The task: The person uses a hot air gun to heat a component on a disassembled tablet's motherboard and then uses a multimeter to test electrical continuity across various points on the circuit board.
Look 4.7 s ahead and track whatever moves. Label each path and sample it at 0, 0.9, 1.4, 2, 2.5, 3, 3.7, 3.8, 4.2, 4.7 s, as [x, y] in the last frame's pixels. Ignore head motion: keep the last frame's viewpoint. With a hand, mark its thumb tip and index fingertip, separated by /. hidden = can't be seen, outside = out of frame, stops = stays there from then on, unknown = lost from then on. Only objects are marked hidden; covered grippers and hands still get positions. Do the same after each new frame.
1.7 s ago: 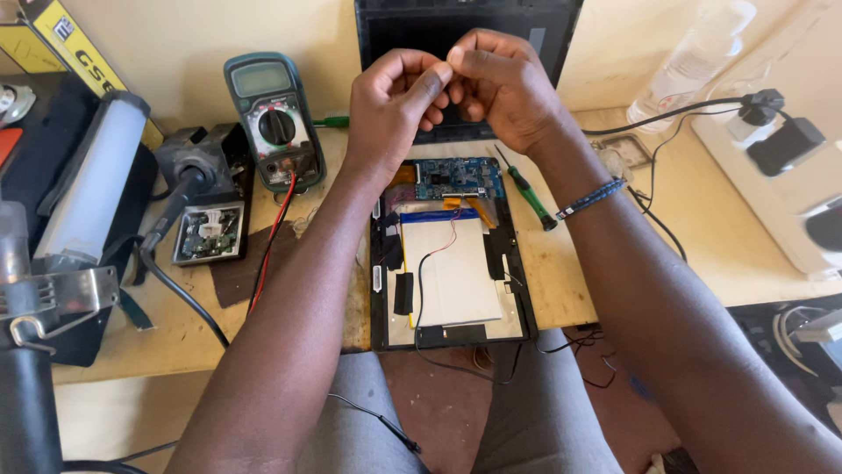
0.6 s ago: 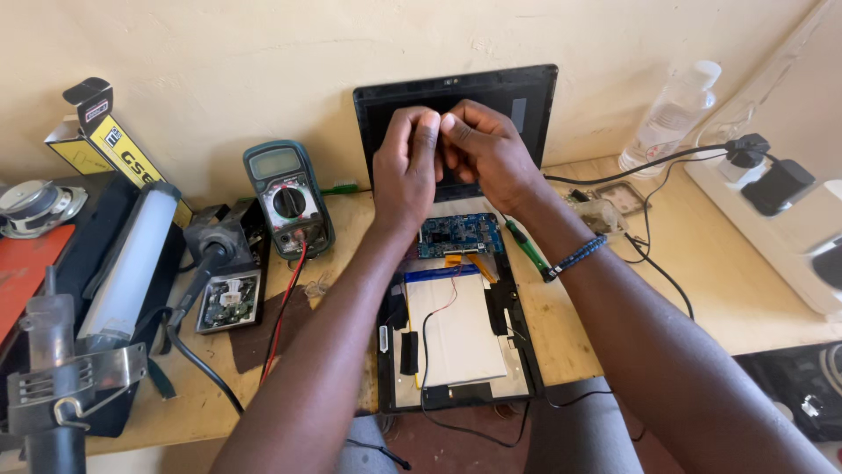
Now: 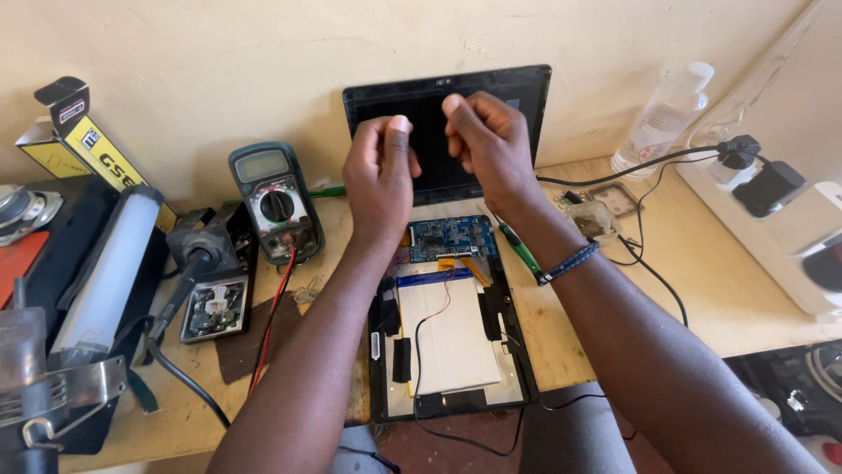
black tablet screen panel: [437, 136] [443, 141] [442, 144] [438, 138] [427, 137] [427, 145] stops
left hand: [401, 122]/[409, 131] [345, 130]/[340, 117] [342, 133]/[337, 119] [340, 129]/[341, 138] [334, 134]/[341, 138] [332, 135]/[343, 139] [331, 134]/[341, 139] [331, 132]/[340, 137] [331, 136]/[339, 136] [331, 138]/[331, 126]
right hand: [453, 101]/[455, 135] [560, 71]/[550, 88] [561, 67]/[552, 97] [563, 85]/[531, 99] [554, 80]/[535, 115] [546, 87]/[537, 119] [548, 84]/[535, 119] [549, 84]/[535, 118] [548, 84]/[535, 120] [561, 75]/[545, 105]

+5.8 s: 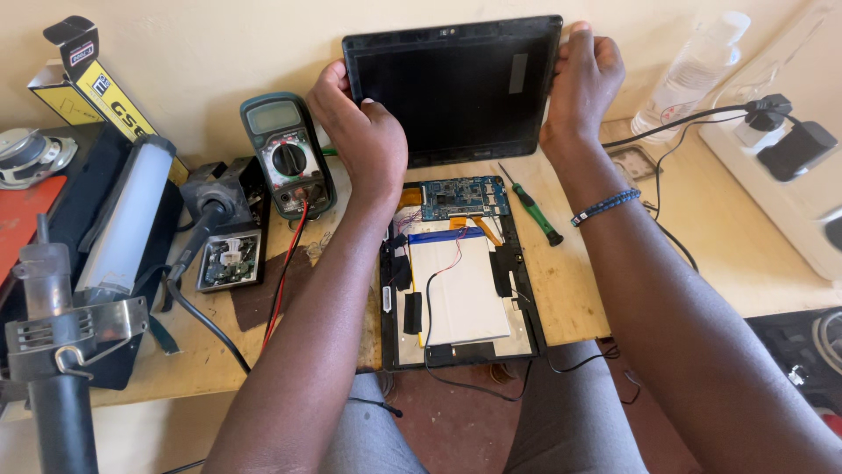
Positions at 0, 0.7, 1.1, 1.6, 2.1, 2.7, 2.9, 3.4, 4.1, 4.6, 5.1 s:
left hand: [364, 103]/[346, 63] [365, 102]/[342, 63] [367, 100]/[340, 60] [361, 91]/[335, 53] [376, 83]/[369, 60] [383, 81]/[381, 65] [383, 74]/[378, 64] [376, 67]/[375, 61] stops

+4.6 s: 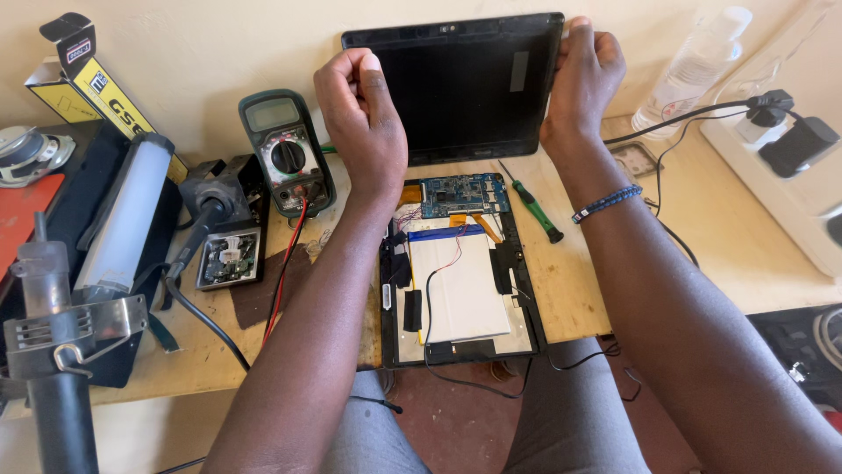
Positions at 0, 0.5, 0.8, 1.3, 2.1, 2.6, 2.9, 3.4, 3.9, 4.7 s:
left hand: [371, 63]/[370, 58] [373, 65]/[372, 61] [406, 58]/[422, 123] [461, 163]/[432, 226] [462, 190]/[440, 234] [457, 195]/[439, 235] [456, 192]/[438, 232] [421, 74]/[419, 122] [363, 52]/[379, 98] [424, 68]/[427, 115]
right hand: [581, 23]/[568, 47] [584, 20]/[570, 47] [582, 24]/[568, 53] [582, 24]/[569, 48] [581, 25]/[568, 50] [581, 23]/[568, 47] [582, 23]/[568, 50] [583, 23]/[568, 47] [582, 24]/[569, 49] outside/[659, 20]

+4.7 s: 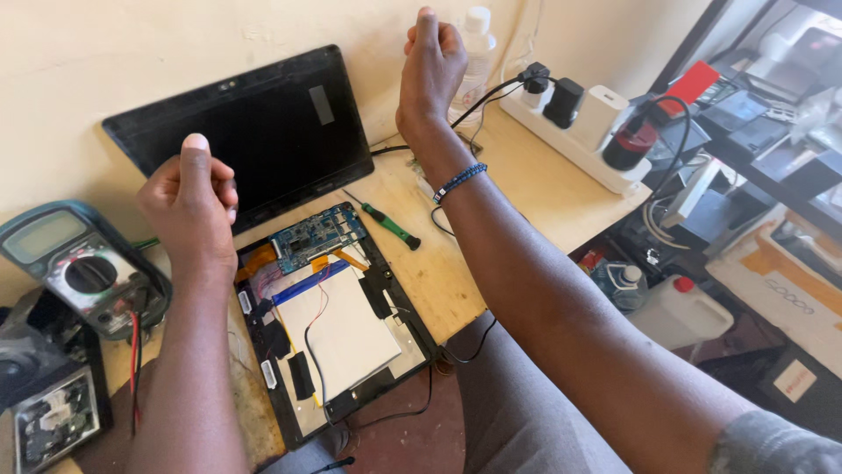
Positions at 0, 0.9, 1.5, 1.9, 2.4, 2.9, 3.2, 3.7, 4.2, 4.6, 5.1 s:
black charger adapter: [563, 103] hidden hidden [548, 112] [543, 106] [537, 99] [526, 108] [497, 137] [497, 149] [466, 154] [466, 154]
teal digital multimeter: [82, 270] [82, 270] [82, 270] [82, 270] [82, 270] [82, 270] [82, 270] [82, 270] [82, 270] [82, 270] [58, 272]
left hand: [198, 138]/[225, 182] [215, 141]/[240, 183] [269, 149]/[282, 185] [328, 170]/[342, 177] [329, 169]/[342, 179] [324, 167]/[338, 176] [321, 164]/[334, 173] [295, 159]/[309, 167] [237, 149]/[260, 167] [257, 172]/[263, 172] [263, 170]/[272, 193]
right hand: [428, 9]/[414, 36] [534, 11]/[534, 31] [549, 65]/[548, 63] [553, 90]/[558, 83] [554, 88]/[552, 88] [550, 76]/[551, 57] [520, 93]/[524, 66] [496, 117]/[496, 100] [505, 132]/[496, 96] [199, 175]/[190, 167] [55, 291]/[68, 267]

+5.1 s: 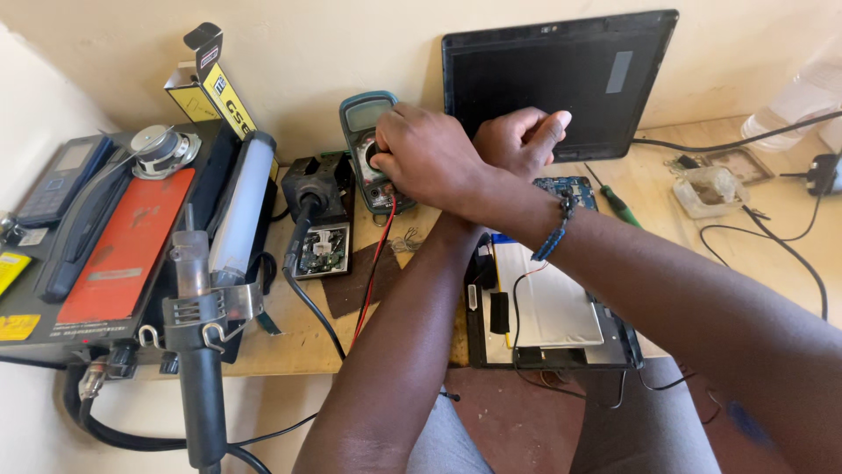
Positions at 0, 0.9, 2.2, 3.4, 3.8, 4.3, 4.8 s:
teal digital multimeter: [371, 145] [374, 141] [409, 145] stops
red test lead with probe: [374, 266] [374, 266] [374, 250] [351, 257] [383, 276] [461, 252] [513, 211]
black test lead with probe: [367, 282] [367, 282] [368, 276] [348, 288] [368, 295] [430, 246] [465, 208]
left hand: [569, 117]/[555, 142] [570, 118]/[557, 142] [567, 113]/[557, 136] [561, 105]/[551, 124] [501, 109]/[519, 126] [489, 132]/[537, 139] [498, 81]/[559, 108]
right hand: [377, 159]/[392, 145] [384, 189]/[375, 179] [406, 204]/[373, 200] [396, 154]/[384, 155] [392, 141]/[384, 134] [457, 142]/[432, 115] [490, 100]/[471, 65]

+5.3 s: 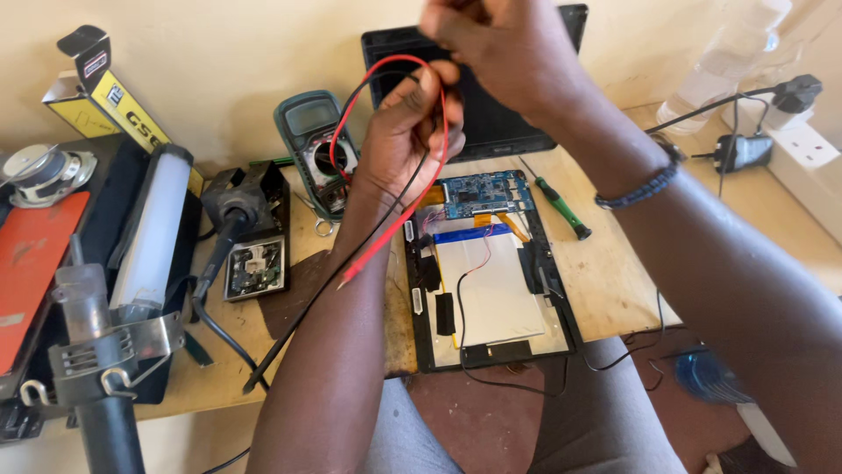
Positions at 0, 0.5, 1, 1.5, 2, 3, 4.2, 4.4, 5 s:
red test lead with probe: [441, 151] [438, 115] [495, 52] [443, 40] [399, 31] [476, 26] [467, 92] [474, 74] [486, 123]
black test lead with probe: [401, 195] [410, 173] [435, 145] [428, 60] [373, 19] [457, 43] [452, 57] [479, 55] [507, 72]
left hand: [418, 75]/[448, 78] [409, 55]/[435, 39] [466, 81]/[479, 60] [453, 63]/[478, 75] [403, 48]/[426, 29] [476, 149]/[475, 166] [463, 180]/[467, 165] [468, 198]/[476, 180] [482, 229]/[481, 217]
right hand: [422, 12]/[433, 30] [420, 161]/[437, 183] [482, 67]/[483, 81] [481, 104]/[478, 82] [450, 161]/[443, 161] [484, 148]/[484, 144] [489, 228]/[484, 224] [497, 210]/[487, 206] [510, 226]/[490, 223]

